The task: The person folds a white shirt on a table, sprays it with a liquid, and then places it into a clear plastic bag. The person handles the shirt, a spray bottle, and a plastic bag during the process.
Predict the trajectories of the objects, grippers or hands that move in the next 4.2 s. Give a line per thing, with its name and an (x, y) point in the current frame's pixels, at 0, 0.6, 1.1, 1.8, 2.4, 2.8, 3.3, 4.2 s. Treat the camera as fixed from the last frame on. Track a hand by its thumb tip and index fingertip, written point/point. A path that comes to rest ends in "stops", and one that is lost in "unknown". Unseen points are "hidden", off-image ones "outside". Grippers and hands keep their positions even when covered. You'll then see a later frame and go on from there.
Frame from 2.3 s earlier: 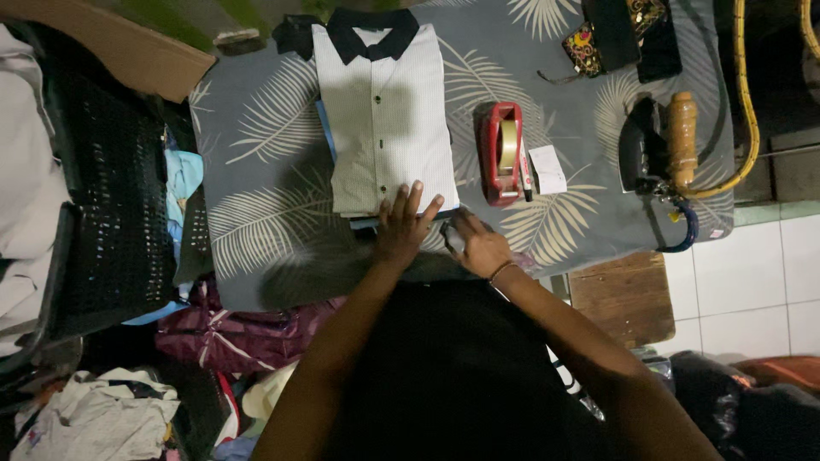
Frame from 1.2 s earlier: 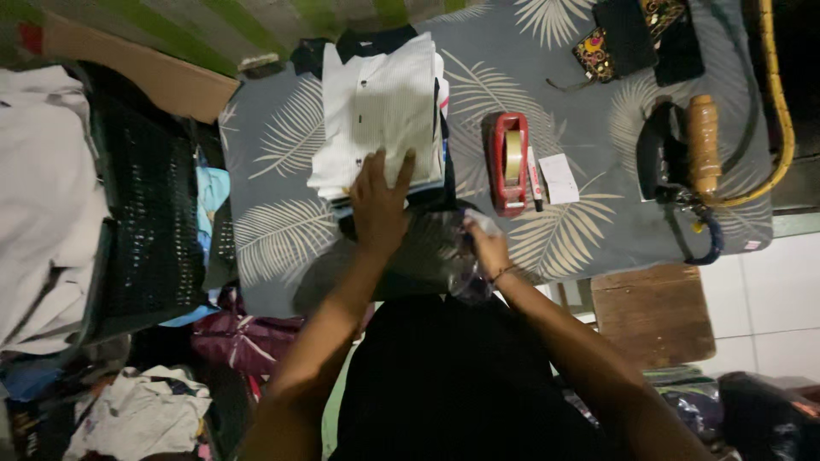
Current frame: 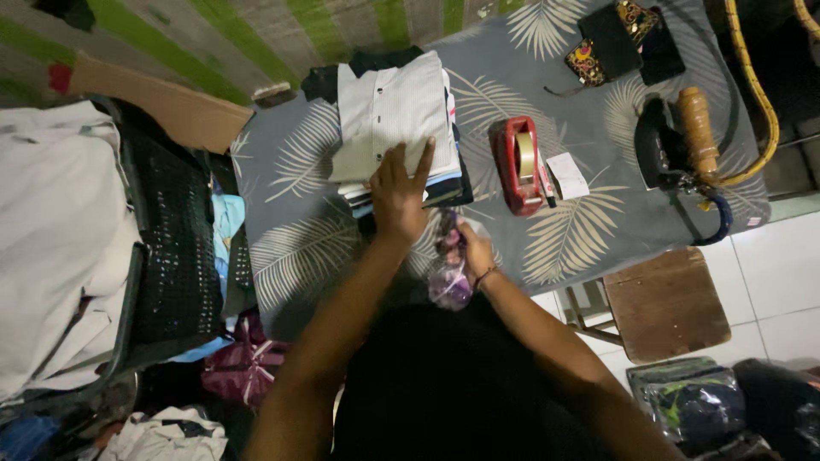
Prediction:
stack of folded clothes topped by a white shirt with black collar: (397, 128) (403, 135) (407, 140) (409, 138) (406, 143) (407, 142) (404, 152) (405, 163)
clear spray bottle with white and purple nozzle: (450, 266) (536, 223) (506, 137) (477, 140) stops
left hand: (416, 183)/(431, 135) (451, 242)/(455, 196) (382, 178)/(358, 166) (390, 196)/(375, 194) (389, 202)/(374, 208) (391, 206)/(382, 218) (394, 226)/(388, 234) (419, 221)/(402, 186)
right hand: (461, 221)/(454, 230) (526, 193)/(527, 182) (484, 133)/(509, 99) (405, 233)/(398, 183) (461, 193)/(475, 194) (463, 192)/(475, 192) (463, 203)/(475, 202) (463, 193)/(459, 184)

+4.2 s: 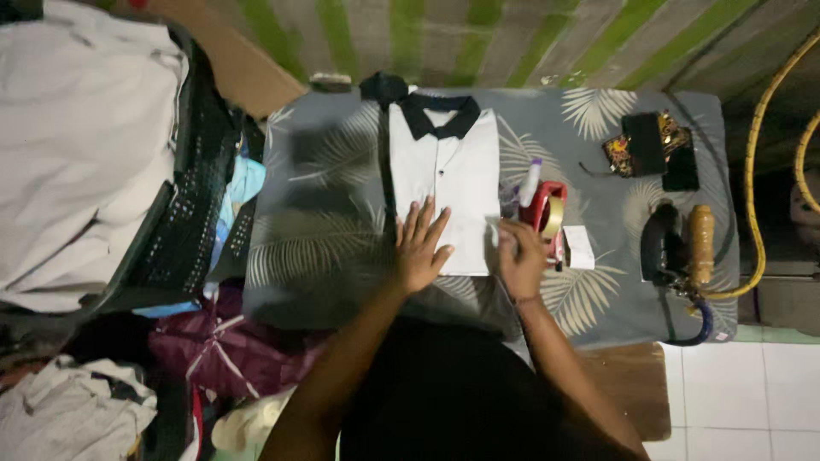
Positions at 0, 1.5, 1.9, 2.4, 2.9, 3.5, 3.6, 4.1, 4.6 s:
clear spray bottle with white and purple nozzle: (523, 190) (523, 190) (549, 191) (550, 269) (540, 220) (512, 319) (479, 336) (384, 290) (378, 226)
left hand: (453, 246)/(449, 208) (503, 239)/(501, 204) (416, 248)/(402, 220) (390, 277)/(373, 258) (382, 291)/(364, 273) (364, 293)/(361, 274) (357, 298)/(356, 280) (309, 327)/(308, 307) (265, 339)/(266, 318)
right hand: (503, 233)/(502, 224) (567, 232)/(619, 197) (530, 196)/(551, 170) (545, 245)/(533, 241) (542, 180)/(534, 182) (506, 303)/(510, 296) (472, 317)/(477, 308) (372, 272)/(385, 283) (364, 207)/(379, 221)

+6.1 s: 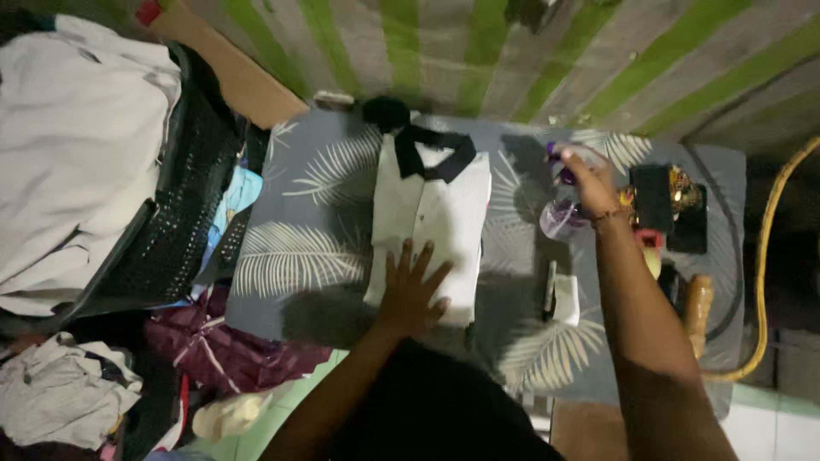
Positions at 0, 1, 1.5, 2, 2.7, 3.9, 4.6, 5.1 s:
stack of folded clothes topped by a white shirt with black collar: (430, 224) (430, 224) (430, 224) (430, 224) (429, 231) (426, 245) (426, 244) (410, 239)
clear spray bottle with white and purple nozzle: (565, 199) (556, 171) (556, 190) stops
left hand: (447, 302)/(448, 263) (455, 295)/(454, 259) (416, 276)/(415, 246) (411, 279)/(409, 249) (403, 183)/(408, 164) (457, 168)/(437, 156) (458, 165)/(440, 152) (362, 172)/(360, 183)
right hand: (562, 155)/(556, 156) (546, 160)/(565, 131) (460, 292)/(452, 276) (431, 319)/(447, 300) (457, 329)/(440, 324) (437, 326)/(423, 328) (437, 323)/(428, 320) (480, 267)/(472, 273)

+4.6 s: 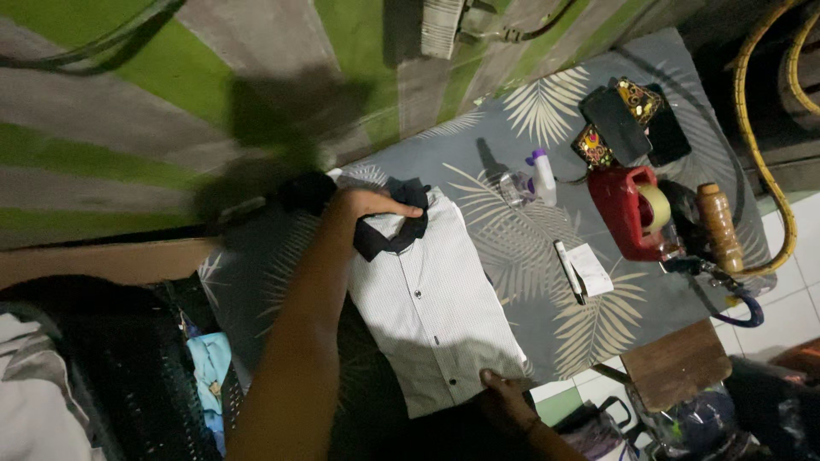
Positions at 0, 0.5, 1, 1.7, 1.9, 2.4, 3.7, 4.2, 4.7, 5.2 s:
stack of folded clothes topped by a white shirt with black collar: (429, 301) (413, 313) (418, 324) (417, 342) (417, 342) (417, 342) (417, 342) (417, 342) (417, 342) hidden
left hand: (415, 212)/(384, 197) (324, 285)/(326, 283) (463, 409)/(463, 405) (391, 365)/(359, 341) (393, 347)/(360, 324) (394, 315)/(370, 287) outside outside outside outside
right hand: (486, 372)/(473, 365) (499, 303)/(489, 302) (355, 273)/(362, 262) (391, 348)/(392, 300) (393, 334)/(391, 284) (401, 309)/(406, 265) (613, 456)/(604, 451) (593, 456)/(583, 451) outside outside

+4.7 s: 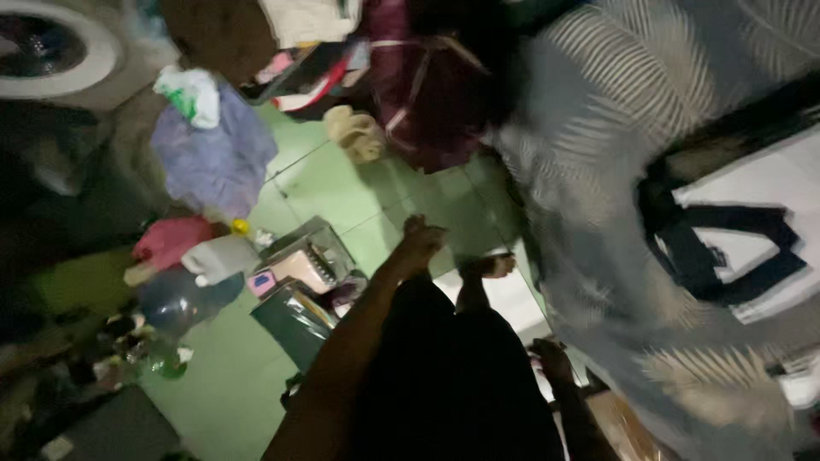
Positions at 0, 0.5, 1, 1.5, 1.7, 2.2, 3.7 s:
left hand: (438, 233)/(440, 216) (375, 176)/(373, 163) (374, 145)/(369, 138) (374, 142)/(373, 138) (371, 144)/(372, 138) (368, 135)/(370, 135) (364, 136)/(361, 139)
right hand: (533, 331)/(523, 322) (475, 290)/(472, 285) (496, 286)/(491, 287) (492, 296)/(488, 298) stops

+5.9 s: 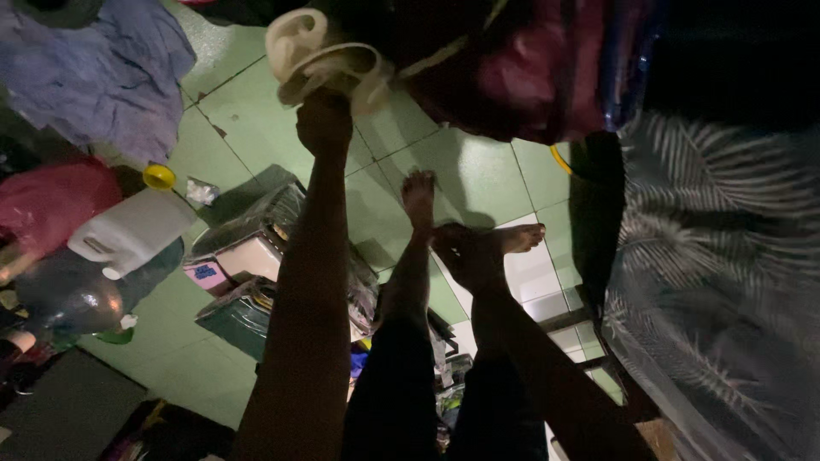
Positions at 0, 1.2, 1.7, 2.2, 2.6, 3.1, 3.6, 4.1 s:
clear plastic bag: hidden hidden hidden (334, 118) (348, 140) (348, 163) (353, 179) (350, 172)
left hand: (337, 97)/(330, 103) (349, 109)/(337, 110) (344, 112)/(339, 127) (341, 130)/(338, 141) (362, 169)/(359, 185) (357, 208)/(356, 227) (341, 241)/(341, 256) (338, 243)/(351, 248)
right hand: (449, 249)/(448, 238) (359, 102)/(367, 91) (349, 101)/(363, 90) (364, 101)/(374, 96) (361, 78)/(364, 71) (359, 72)/(360, 63) (358, 76)/(363, 64) (353, 153)/(383, 112)

